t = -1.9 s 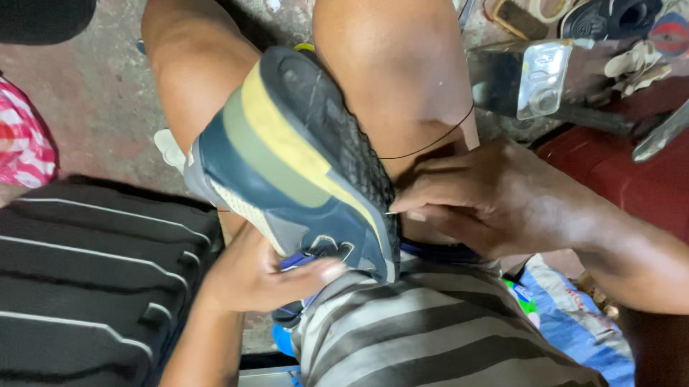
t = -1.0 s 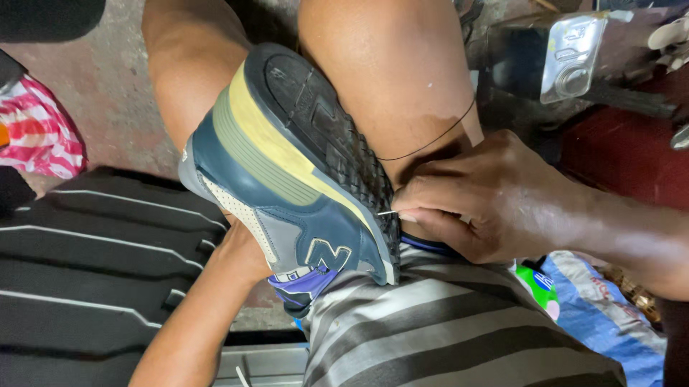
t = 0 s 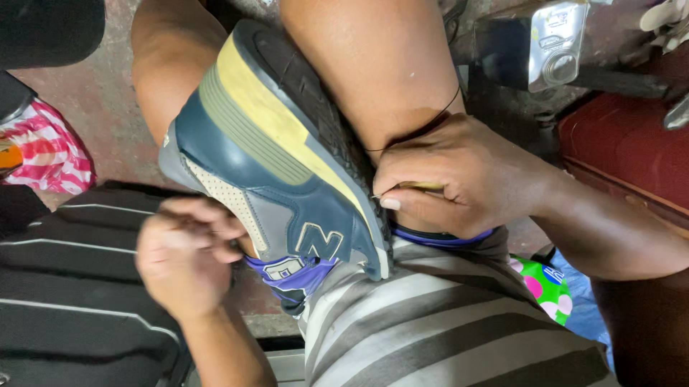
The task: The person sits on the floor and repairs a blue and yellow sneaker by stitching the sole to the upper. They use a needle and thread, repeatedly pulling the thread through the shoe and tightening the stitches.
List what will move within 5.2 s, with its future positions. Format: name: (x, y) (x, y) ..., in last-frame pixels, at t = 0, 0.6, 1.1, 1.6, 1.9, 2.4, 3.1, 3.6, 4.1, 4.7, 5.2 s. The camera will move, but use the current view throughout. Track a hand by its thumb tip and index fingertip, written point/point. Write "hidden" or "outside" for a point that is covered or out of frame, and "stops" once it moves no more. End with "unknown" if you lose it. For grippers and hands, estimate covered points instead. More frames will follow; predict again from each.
blue and yellow sneaker: (280, 156) (307, 178) (284, 178) (279, 164) (247, 142) (222, 94) (228, 42) (229, 50) outside outside outside
wooden-handled stitching awl: (422, 189) (459, 189) (434, 203) hidden hidden hidden hidden (429, 105) (487, 70) (624, 53) (631, 39)
black thread: (433, 120) (461, 131) (439, 118) (446, 100) (447, 76) (460, 6) outside outside outside (477, 123) (579, 49)
left hand: (179, 229)/(191, 235) (313, 248)/(314, 230) (197, 207)/(229, 210) (299, 232)/(304, 224) (282, 230)/(289, 211) (273, 207)/(276, 169) (273, 184)/(272, 131) (266, 199)/(263, 159) (230, 161)/(230, 121) (273, 242)/(141, 154) (555, 94)/(546, 32)
right hand: (389, 198)/(388, 197) (422, 210)/(421, 205) (406, 211)/(400, 208) (418, 217)/(409, 210) (415, 213)/(400, 204) (430, 177)/(411, 156) (475, 124)/(453, 91) (434, 145)/(493, 87) (434, 133)/(564, 56) (552, 105)/(658, 50) (553, 94)/outside

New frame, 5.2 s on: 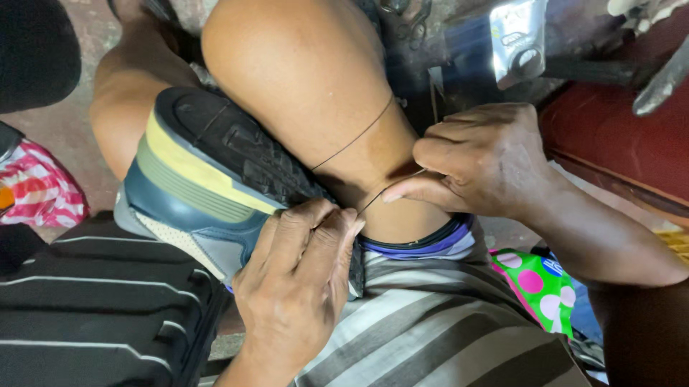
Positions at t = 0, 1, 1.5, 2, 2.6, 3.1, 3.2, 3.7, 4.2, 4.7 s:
blue and yellow sneaker: (221, 183) (219, 190) (224, 189) (235, 186) (222, 208) (198, 198) (206, 185) (200, 184) (224, 183) (214, 199)
wooden-handled stitching awl: (420, 173) (405, 191) (417, 185) (406, 251) (353, 275) (433, 266) (383, 257) (379, 256) (375, 255) (379, 231)
black thread: (371, 201) (373, 208) (378, 194) (381, 132) (286, 297) (350, 309) (307, 289) (406, 179) (416, 151) (404, 144)
left hand: (358, 224)/(342, 211) (365, 230)/(361, 218) (349, 226)/(340, 218) (340, 263)/(338, 249) (222, 348)/(203, 312) (359, 304)/(334, 238) (371, 299)/(333, 216) (387, 298)/(334, 204) (289, 296)/(263, 280) (247, 276)/(250, 252)
right hand: (390, 200)/(448, 169) (387, 210)/(445, 181) (393, 202)/(459, 182) (409, 265)/(414, 238) (356, 256)/(336, 238) (397, 305)/(398, 297) (353, 287)/(346, 259) unknown

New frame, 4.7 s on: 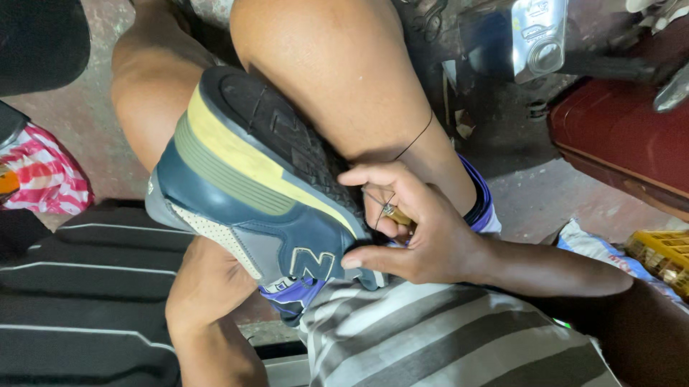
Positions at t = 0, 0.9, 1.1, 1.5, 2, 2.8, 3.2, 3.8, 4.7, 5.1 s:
blue and yellow sneaker: (258, 183) (272, 186) (263, 186) (269, 183) (275, 181) (273, 198) (274, 205) (278, 193) (260, 216) (265, 208)
wooden-handled stitching awl: (393, 212) (402, 213) (398, 215) (404, 212) (387, 199) hidden hidden (454, 172) (331, 267) (335, 255)
black thread: (415, 140) (427, 143) (431, 142) (426, 140) (439, 134) (437, 139) (405, 132) (458, 131) (439, 163) (438, 157)
left hand: (279, 248)/(281, 229) (220, 240)/(204, 292) (156, 239)/(144, 286) (310, 262)/(289, 221) (312, 242)/(276, 206) (291, 243)/(311, 221) (259, 238)/(283, 212) (277, 256)/(278, 219) (245, 274)/(243, 207) (251, 269)/(247, 202)
right hand: (354, 269)/(348, 181) (357, 259)/(351, 182) (358, 261)/(351, 180) (372, 269)/(355, 168) (398, 265)/(363, 176) (424, 173)/(427, 192) (368, 171)/(396, 183) (469, 148)/(432, 151) (380, 266)/(342, 254) (390, 254)/(351, 242)

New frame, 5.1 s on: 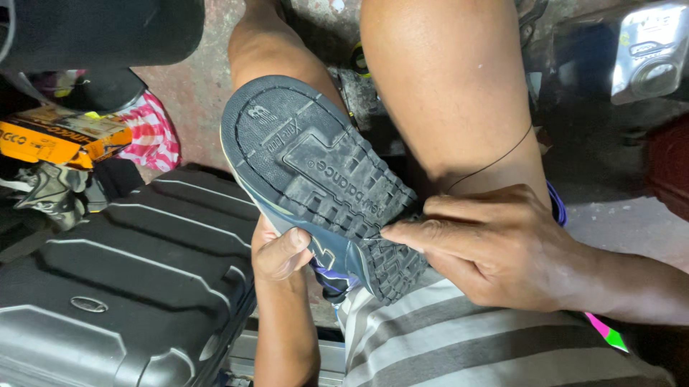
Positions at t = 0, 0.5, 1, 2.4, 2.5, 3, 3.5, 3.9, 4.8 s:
blue and yellow sneaker: (321, 185) (336, 155) (328, 146) (326, 158) (324, 156) (327, 154) (333, 147) (338, 159) (321, 148)
wooden-handled stitching awl: (377, 236) (416, 200) hidden (411, 183) (407, 180) (444, 177) (468, 176) (462, 176) hidden
black thread: (495, 161) (506, 134) (506, 134) hidden hidden hidden (282, 198) (274, 193) (500, 125)
left hand: (300, 236)/(306, 178) (371, 242)/(361, 207) (375, 224)/(366, 199) (361, 228)/(366, 210) (357, 229)/(362, 210) (338, 212)/(336, 186) (180, 193)/(197, 207) (337, 232)/(340, 208) (327, 199)/(330, 201)
right hand: (429, 247)/(394, 226) (457, 205)/(426, 192) (427, 203)/(410, 192) (423, 179)/(443, 181) (423, 175)/(440, 179) (430, 182)/(438, 182) (434, 186)/(438, 184) (425, 189)/(427, 186) (416, 193)/(404, 184)

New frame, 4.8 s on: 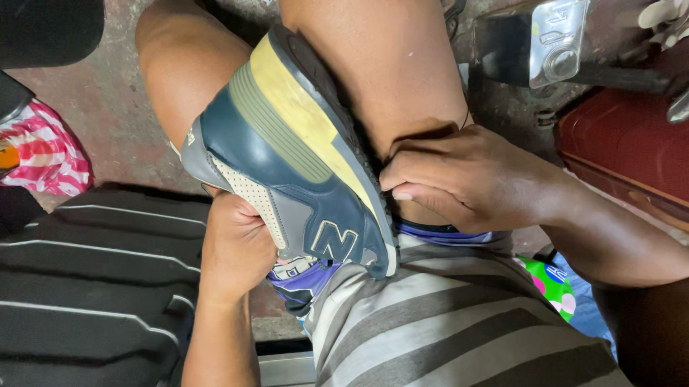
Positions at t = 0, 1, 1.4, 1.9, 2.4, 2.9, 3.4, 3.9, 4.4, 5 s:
blue and yellow sneaker: (293, 156) (327, 157) (317, 158) (314, 141) (300, 146) (260, 150) (272, 124) (256, 130) (236, 134) (249, 146)
wooden-handled stitching awl: hidden hidden hidden hidden hidden hidden hidden hidden (452, 150) (388, 171)
black thread: (466, 118) (219, 184) (210, 177) (221, 171) (428, 111) (426, 125) (416, 129) (407, 126) (398, 151) (301, 195)
left hand: (304, 210)/(308, 212) (327, 202)/(331, 184) (318, 206)/(319, 188) (308, 193)/(312, 187) (278, 195)/(277, 174) (315, 212)/(270, 198) (381, 186)/(371, 166) (375, 188)/(368, 176) (318, 211)/(327, 161) (276, 208)/(279, 181)
right hand: (402, 194)/(389, 185) (402, 175)/(390, 161) (397, 183)/(381, 162) (389, 174)/(393, 153) (419, 135)/(422, 128) (453, 138)/(440, 135) (433, 137)/(445, 137) (406, 203)/(411, 161) (421, 170)/(418, 161) (362, 186)/(337, 155)

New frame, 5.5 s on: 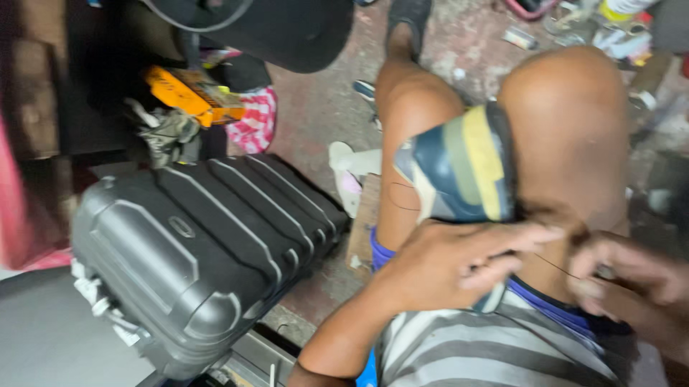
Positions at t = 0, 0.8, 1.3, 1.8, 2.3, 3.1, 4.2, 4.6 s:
blue and yellow sneaker: (461, 183) (456, 168) (468, 164) (473, 193) (471, 181) (474, 189) (418, 202) (417, 207)
wooden-handled stitching awl: (605, 272) (557, 253) (531, 243) (568, 235) (539, 216) (580, 253) (622, 209) hidden
black thread: (554, 263) (568, 220) (580, 212) (533, 222) (411, 198) (549, 218) (671, 179) (608, 165)
left hand: (504, 263)/(534, 232) (529, 274)/(542, 195) (536, 264)/(552, 190) (431, 197)/(428, 191) (395, 183)/(370, 206) (455, 225)/(456, 203) (412, 258)/(408, 215) (405, 223)/(418, 213)
right hand: (572, 286)/(572, 279) (602, 221)/(597, 202) (562, 253)/(550, 215) (538, 256)/(554, 207) (485, 226)/(506, 181) (535, 280)/(565, 204) (650, 204)/(627, 220) (543, 191)/(552, 211)

